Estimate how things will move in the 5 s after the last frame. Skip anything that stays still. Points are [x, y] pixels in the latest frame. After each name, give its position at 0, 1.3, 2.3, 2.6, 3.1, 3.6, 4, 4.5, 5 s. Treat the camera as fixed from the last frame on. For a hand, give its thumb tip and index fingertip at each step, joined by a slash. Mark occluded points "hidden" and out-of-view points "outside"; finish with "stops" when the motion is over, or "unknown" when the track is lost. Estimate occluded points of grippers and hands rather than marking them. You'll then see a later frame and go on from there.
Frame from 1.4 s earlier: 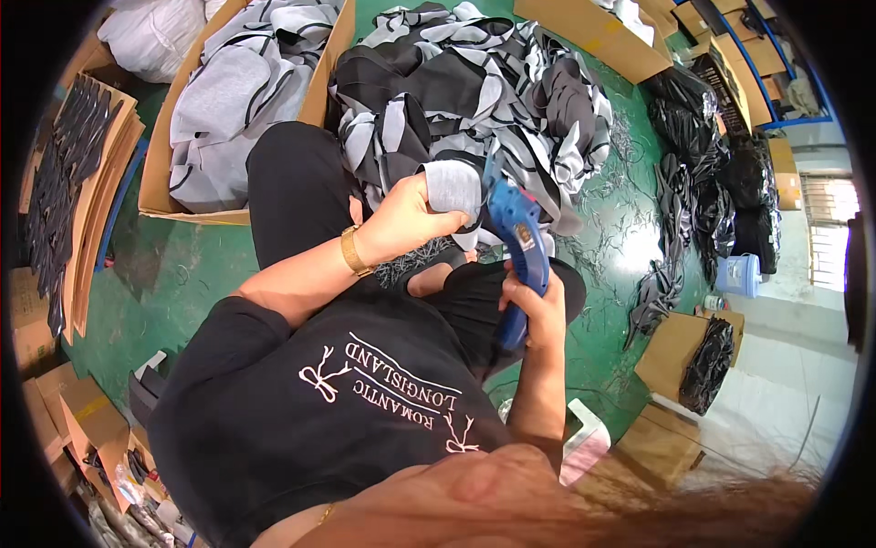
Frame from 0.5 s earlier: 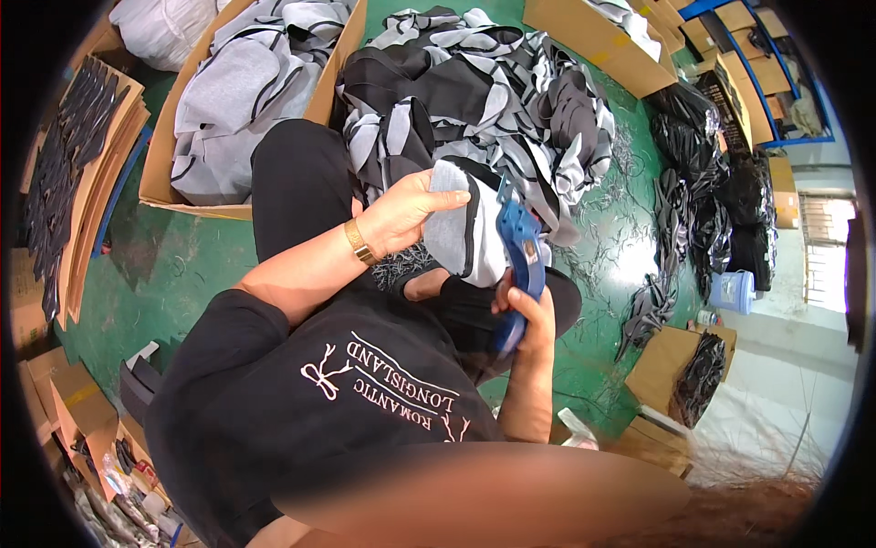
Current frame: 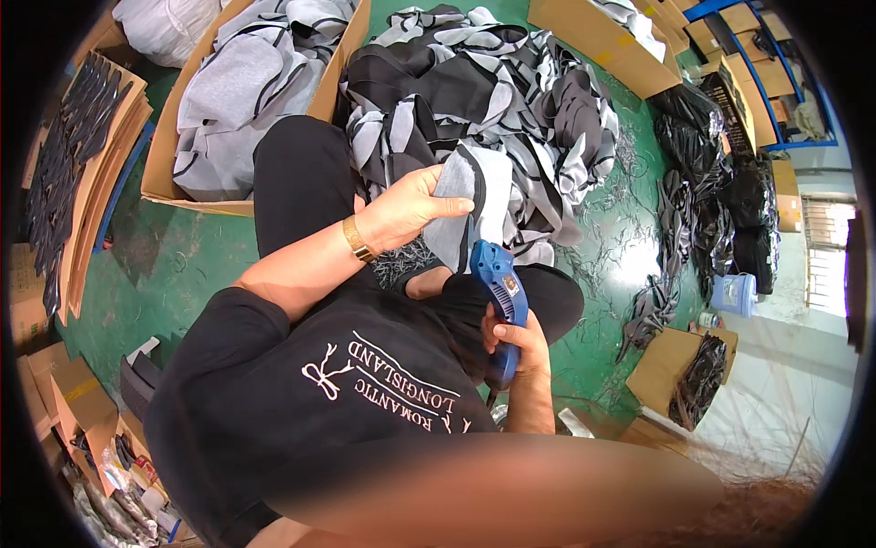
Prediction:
blue electric scissors: [505, 295] [499, 270] [502, 268] [502, 270] [500, 272] [518, 243] [570, 229] [562, 215] [560, 209]
gray and black fabric piece: [468, 205] [454, 199] [443, 221] [440, 228] [431, 236] [432, 221] [273, 60] [231, 93] [231, 93]
gray and black fabric piece: hidden hidden hidden hidden hidden [410, 147] [410, 147] [410, 147] [404, 166]
left hand: [471, 204]/[482, 184] [456, 186]/[463, 178] [452, 208]/[459, 202] [446, 219]/[450, 215] [432, 230]/[449, 220] [424, 218]/[439, 207] [240, 71]/[235, 61] [393, 79]/[395, 69] [395, 138]/[381, 125]
right hand: [500, 332]/[490, 314] [486, 306]/[494, 294] [493, 307]/[495, 288] [496, 311]/[494, 292] [495, 314]/[492, 294] [507, 283]/[500, 264] [551, 260]/[546, 243] [551, 241]/[544, 229] [553, 238]/[542, 228]

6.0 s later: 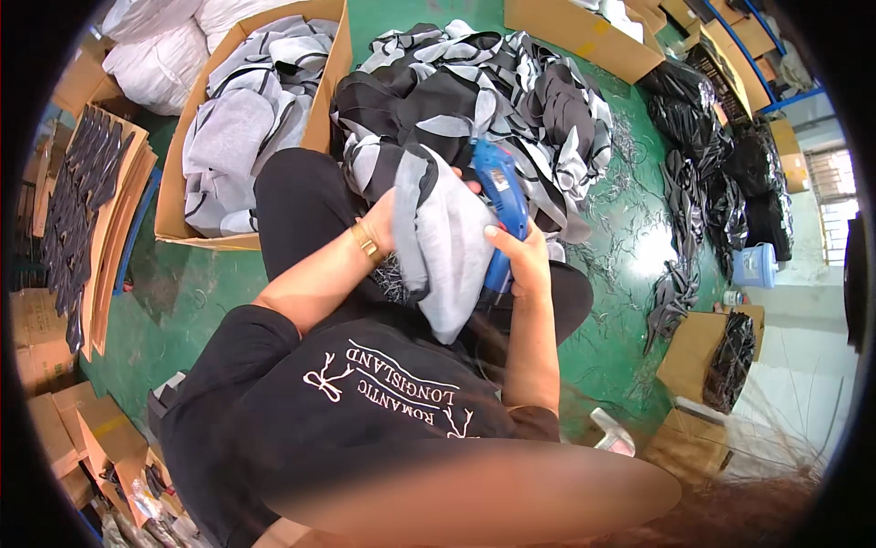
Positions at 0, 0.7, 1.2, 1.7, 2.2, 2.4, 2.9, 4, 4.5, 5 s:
blue electric scissors: [502, 193] [512, 203] [468, 209] [492, 250] [485, 257] [486, 256] [492, 252] [481, 192] [496, 266] [494, 262]
gray and black fabric piece: [441, 240] [406, 208] [420, 209] [388, 173] [391, 176] [393, 177] [398, 174] [433, 208] [407, 181] [411, 185]
left hand: [422, 172]/[455, 178] [414, 198]/[430, 198] [444, 230]/[449, 218] [416, 175]/[423, 173] [422, 184]/[426, 176] [426, 189]/[430, 180] [426, 201]/[430, 186] [447, 222]/[455, 214] [430, 187]/[432, 176] [431, 195]/[434, 179]
right hand: [488, 232]/[496, 213] [491, 229]/[497, 219] [451, 254]/[469, 230] [483, 292]/[489, 272] [477, 298]/[481, 280] [478, 297]/[483, 279] [488, 296]/[490, 277] [459, 239]/[478, 224] [490, 308]/[491, 288] [487, 305]/[489, 285]

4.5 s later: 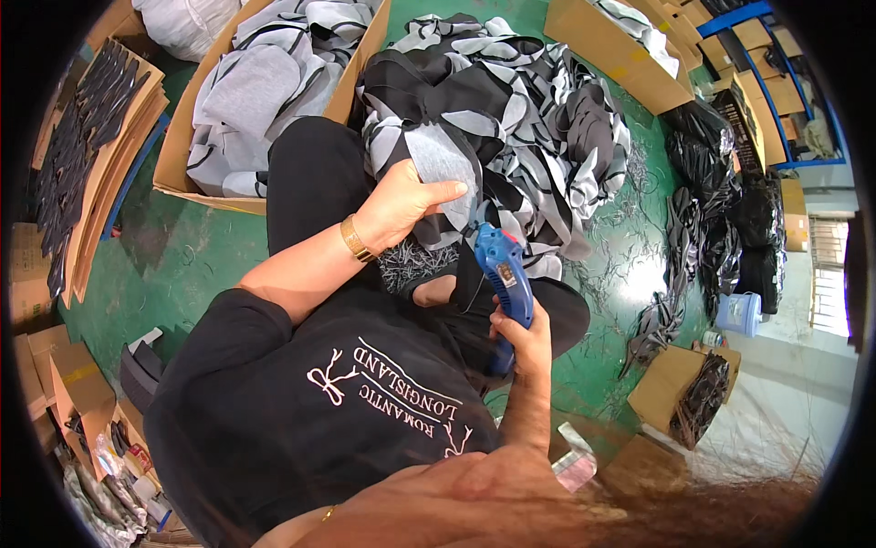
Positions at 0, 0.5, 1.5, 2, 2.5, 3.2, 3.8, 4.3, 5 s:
blue electric scissors: [508, 277] [507, 273] [528, 250] [515, 210] [505, 288] [516, 271] [503, 290] [517, 264] [510, 278]
gray and black fabric piece: [439, 175] [443, 181] [460, 210] [456, 238] [456, 223] [464, 225] [458, 229] [464, 232] [456, 206]
left hand: [463, 188]/[465, 176] [463, 196]/[468, 180] [466, 228]/[479, 207] [486, 208]/[493, 196] [477, 196]/[488, 188] [482, 209]/[490, 198] [479, 202]/[491, 179] [483, 215]/[496, 196] [468, 188]/[471, 180]
right hand: [495, 317]/[499, 297] [494, 314]/[498, 294] [507, 290]/[510, 272] [498, 255]/[505, 237] [497, 327]/[491, 311] [506, 313]/[495, 295] [500, 331]/[489, 314] [508, 306]/[497, 290] [494, 312]/[504, 298]

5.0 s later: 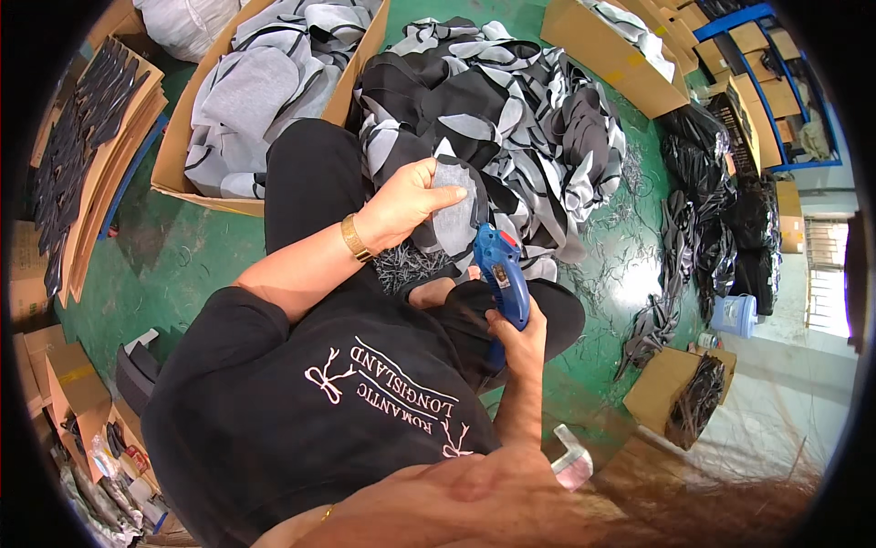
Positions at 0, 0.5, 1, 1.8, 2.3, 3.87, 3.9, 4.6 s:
blue electric scissors: [505, 279] [511, 275] [510, 280] [511, 215] [530, 232] [528, 276] [529, 277] [537, 218]
gray and black fabric piece: [452, 208] [452, 220] [438, 226] [457, 256] [466, 202] [465, 191] [465, 191] [480, 226]
left hand: [463, 190]/[467, 182] [467, 206]/[449, 204] [446, 227]/[433, 216] [472, 258]/[475, 252] [475, 193]/[488, 190] [474, 208]/[490, 192] [473, 210]/[490, 194] [467, 255]/[489, 240]
right hand: [490, 313]/[499, 299] [500, 314]/[507, 297] [504, 320]/[504, 299] [489, 259]/[504, 245] [500, 270]/[514, 256] [514, 318]/[517, 299] [515, 319]/[518, 300] [510, 260]/[522, 246]

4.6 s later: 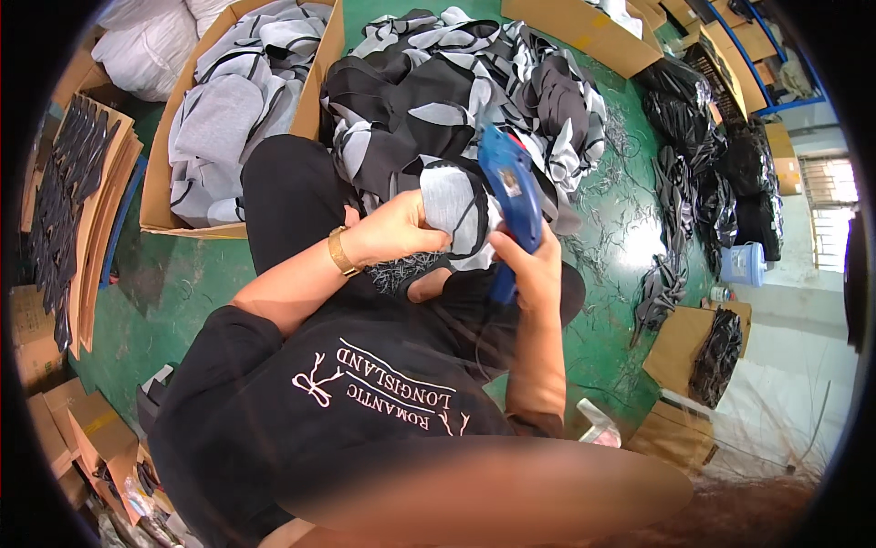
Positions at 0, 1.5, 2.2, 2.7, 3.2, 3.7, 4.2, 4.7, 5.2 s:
blue electric scissors: [512, 192] [489, 260] [472, 185] [496, 260] [491, 261] [491, 261] [485, 257] [566, 208] [560, 194]
gray and black fabric piece: [454, 210] [438, 183] [436, 236] [421, 195] [416, 194] [418, 220] [408, 241] [341, 117] [226, 119]
left hand: [446, 241]/[467, 222] [444, 203]/[458, 190] [448, 203]/[461, 201] [429, 181]/[433, 175] [434, 199]/[437, 191] [424, 220]/[428, 214] [404, 237]/[415, 233] [283, 112]/[283, 100] [294, 85]/[297, 76]
right hand: [491, 239]/[503, 223] [489, 304]/[475, 287] [457, 235]/[475, 218] [493, 298]/[495, 279] [486, 301]/[489, 282] [489, 301]/[487, 282] [485, 296]/[480, 280] [553, 243]/[544, 225] [555, 223]/[544, 212]

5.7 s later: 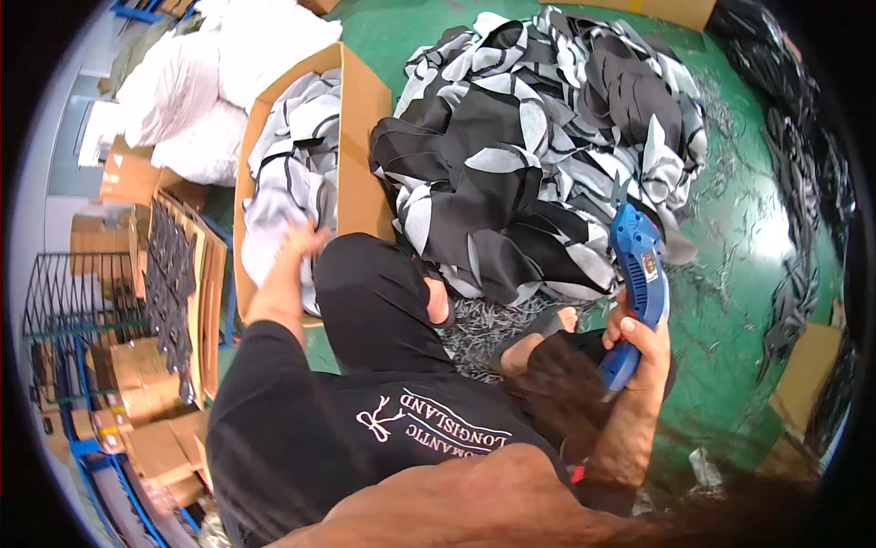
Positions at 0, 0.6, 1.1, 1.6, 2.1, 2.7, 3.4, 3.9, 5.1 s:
blue electric scissors: [642, 269] [630, 263] [642, 276] [611, 272] [512, 284] [508, 291] [530, 337] [528, 363] [530, 368]
gray and black fabric piece: [490, 181] [490, 181] [477, 155] [462, 219] [466, 324] [478, 338] [431, 288] [423, 278] [429, 307]
left hand: [334, 235]/[323, 217] [399, 154]/[401, 154] [519, 175]/[514, 165] [451, 205]/[456, 209] [450, 261]/[482, 260] [461, 353]/[483, 330] [431, 307]/[442, 290] [427, 298]/[435, 283] [426, 344]/[436, 313]
right hand: [628, 321]/[620, 295] [617, 318]/[611, 291] [635, 330]/[624, 305] [588, 313]/[589, 283] [482, 323]/[494, 288] [491, 348]/[517, 306] [518, 386]/[534, 357] [517, 407]/[530, 381] [524, 418]/[533, 390]

